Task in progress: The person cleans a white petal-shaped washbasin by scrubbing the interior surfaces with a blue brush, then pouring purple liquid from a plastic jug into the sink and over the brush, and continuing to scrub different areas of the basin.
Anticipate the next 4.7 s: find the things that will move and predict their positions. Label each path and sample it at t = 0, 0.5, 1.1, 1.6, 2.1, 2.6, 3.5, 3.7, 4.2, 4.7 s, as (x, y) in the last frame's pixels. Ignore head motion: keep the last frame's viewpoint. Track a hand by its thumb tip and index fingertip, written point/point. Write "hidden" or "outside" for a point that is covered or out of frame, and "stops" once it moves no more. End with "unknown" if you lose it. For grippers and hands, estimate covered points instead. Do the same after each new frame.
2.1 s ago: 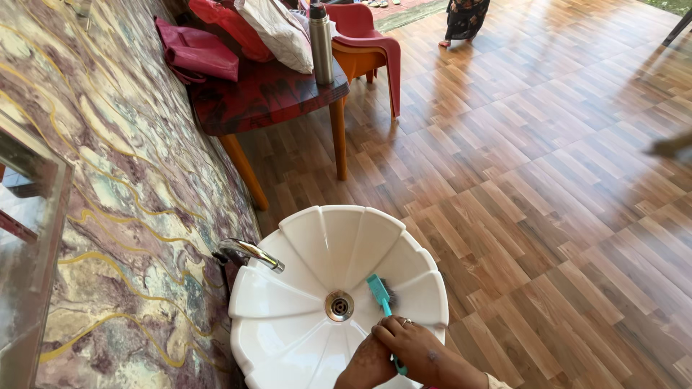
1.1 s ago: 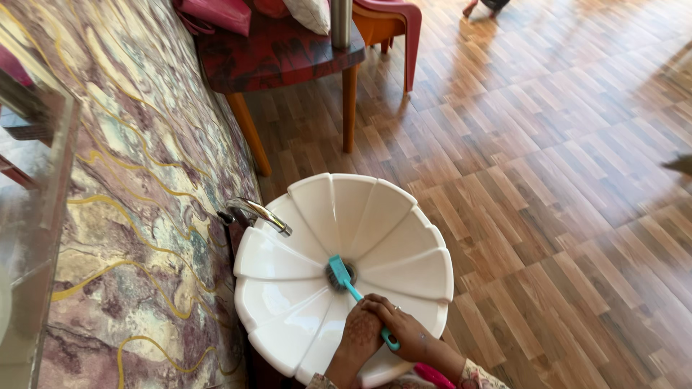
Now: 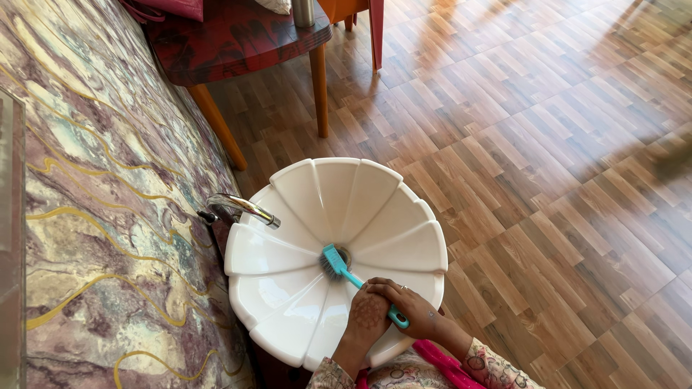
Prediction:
turquoise scrub brush: (360, 285) (360, 282) (372, 301) (355, 292) (351, 282) (349, 291) (361, 315) (352, 296) (345, 294) (353, 293)
left hand: (392, 308)/(391, 297) (388, 306)/(390, 295) (398, 328)/(398, 318) (375, 321)/(374, 301) (368, 308)/(364, 293) (373, 316)/(373, 292) (378, 328)/(377, 309) (372, 312)/(373, 289) (368, 312)/(367, 297) (370, 310)/(366, 294)
right hand: (394, 314)/(370, 288) (394, 313)/(369, 286) (404, 332)/(374, 301) (376, 322)/(351, 296) (367, 315)/(341, 290) (375, 320)/(344, 297) (383, 330)/(350, 311) (371, 326)/(344, 304) (372, 334)/(339, 309) (375, 325)/(342, 296)

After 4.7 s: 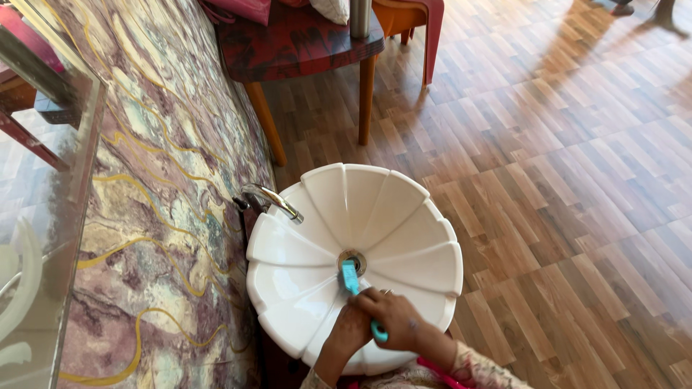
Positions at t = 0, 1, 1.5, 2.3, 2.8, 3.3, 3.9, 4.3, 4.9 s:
turquoise scrub brush: (361, 298) (356, 293) (360, 294) (362, 292) (357, 283) (337, 250) (362, 237) (366, 220) (382, 296)
left hand: (376, 320)/(375, 303) (375, 316)/(380, 302) (379, 319)/(387, 308) (377, 320)/(383, 307) (370, 307)/(375, 292) (355, 272)/(359, 260) (373, 268)/(377, 248) (375, 251)/(380, 231) (390, 311)/(394, 295)
right hand: (377, 332)/(349, 298) (384, 325)/(360, 294) (386, 334)/(358, 306) (386, 333)/(361, 302) (378, 313)/(352, 287) (356, 283)/(333, 264) (366, 275)/(348, 259) (372, 255)/(355, 236) (399, 318)/(372, 289)

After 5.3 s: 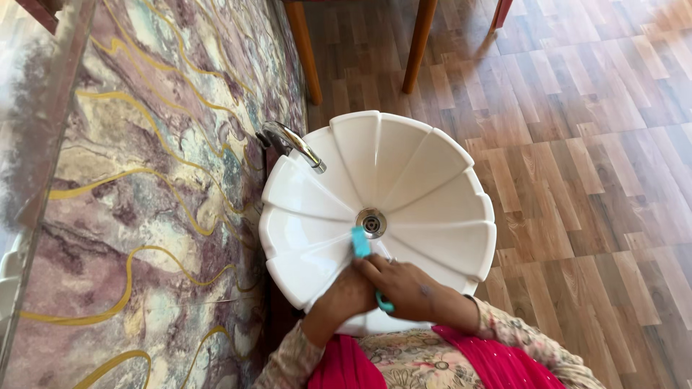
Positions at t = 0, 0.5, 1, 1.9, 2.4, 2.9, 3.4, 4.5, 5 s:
turquoise scrub brush: (369, 266) (327, 261) (352, 287) (370, 303) (366, 291) (369, 287) (370, 259) (375, 294) (367, 302)
left hand: (380, 284)/(384, 267) (351, 284)/(349, 264) (368, 301)/(369, 283) (381, 320)/(383, 296) (387, 309)/(389, 288) (389, 303)/(390, 285) (387, 281)/(389, 265) (392, 312)/(396, 285) (383, 319)/(387, 292)
right hand: (386, 298)/(358, 258) (364, 290)/(332, 262) (384, 318)/(349, 281) (393, 339)/(356, 294) (390, 325)/(355, 284) (383, 320)/(359, 281) (383, 301)/(356, 264) (402, 322)/(370, 279) (391, 334)/(362, 291)

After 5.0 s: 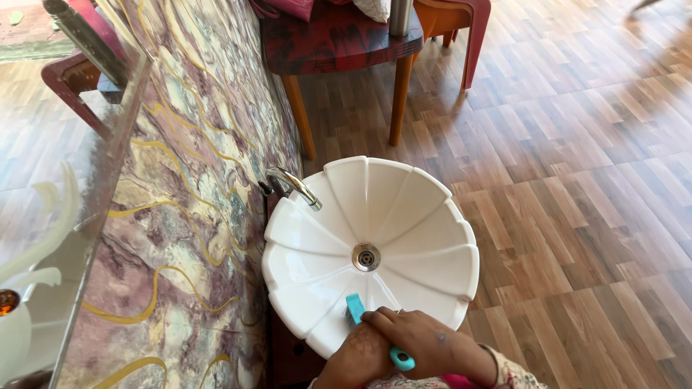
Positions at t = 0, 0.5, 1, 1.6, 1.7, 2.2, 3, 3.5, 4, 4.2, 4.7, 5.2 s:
turquoise scrub brush: (374, 328) (369, 325) (369, 319) (370, 291) (376, 310) (356, 307) (341, 256) (364, 251) (360, 255) (348, 230) (353, 242) (373, 274)
left hand: (391, 348)/(393, 320) (389, 343)/(391, 324) (389, 338)/(391, 315) (388, 314)/(391, 299) (392, 328)/(396, 307) (371, 327)/(372, 317) (354, 281)/(357, 262) (349, 271)/(335, 232) (351, 278)/(342, 241) (350, 279)/(342, 245) (351, 273)/(346, 242) (349, 275)/(335, 239)
right hand: (399, 355)/(367, 314) (397, 351)/(365, 314) (391, 343)/(362, 306) (385, 323)/(362, 288) (399, 334)/(369, 299) (383, 325)/(355, 297) (350, 286)/(329, 269) (387, 284)/(364, 264) (378, 281)/(358, 263) (366, 264)/(348, 244) (370, 281)/(349, 254) (387, 302)/(367, 279)

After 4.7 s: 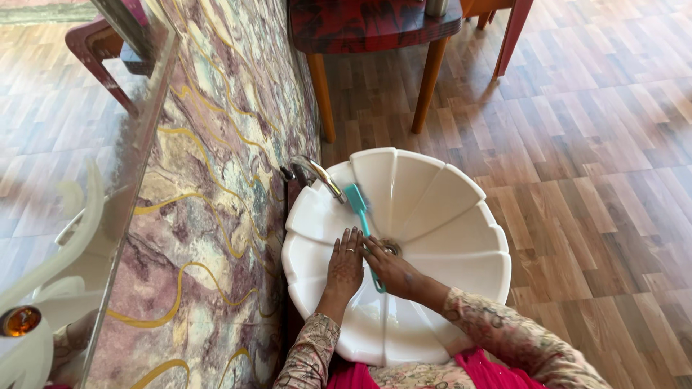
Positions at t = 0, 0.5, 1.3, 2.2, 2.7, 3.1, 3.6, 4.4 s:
turquoise scrub brush: (367, 234) (384, 267) (385, 255) (394, 225) (379, 249) (363, 247) (375, 220) (359, 243)
left hand: (361, 263)/(358, 233) (359, 266)/(348, 229) (364, 263)/(358, 229) (364, 267)/(363, 235) (377, 268)/(375, 232) (380, 269)/(380, 230) (385, 265)/(383, 231) (369, 255)/(371, 229)
right hand: (381, 274)/(362, 246) (396, 296)/(377, 272) (400, 288)/(380, 265) (411, 262)/(394, 236) (399, 285)/(385, 249) (392, 281)/(372, 254) (388, 260)/(376, 234) (383, 268)/(366, 248)

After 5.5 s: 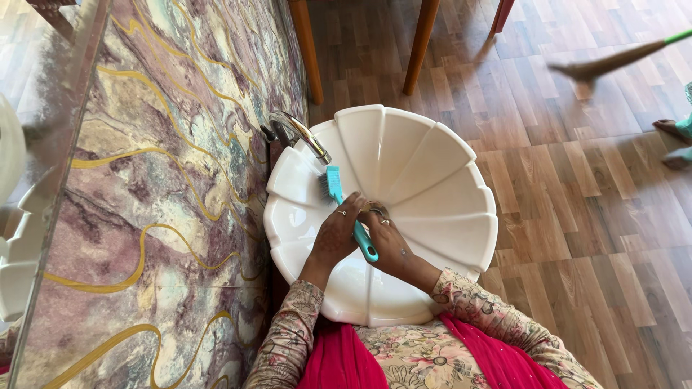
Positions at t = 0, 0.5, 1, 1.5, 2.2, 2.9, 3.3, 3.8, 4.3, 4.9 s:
turquoise scrub brush: (350, 214) (361, 223) (362, 240) (351, 240) (355, 260) (365, 275) (362, 251) (366, 257) (374, 267) (392, 282)
left hand: (361, 224)/(360, 198) (368, 249)/(371, 237) (374, 251)/(372, 247) (369, 250)/(367, 246) (363, 275)/(365, 262) (386, 295)/(387, 289) (377, 273)/(378, 270) (381, 271)/(382, 267) (391, 283)/(391, 276) (409, 300)/(406, 289)
right hand: (365, 240)/(359, 215) (371, 253)/(345, 222) (383, 255)/(361, 226) (374, 261)/(351, 232) (372, 284)/(354, 251) (394, 301)/(361, 270) (383, 285)/(358, 253) (387, 280)/(360, 249) (397, 292)/(366, 261) (419, 299)/(384, 270)

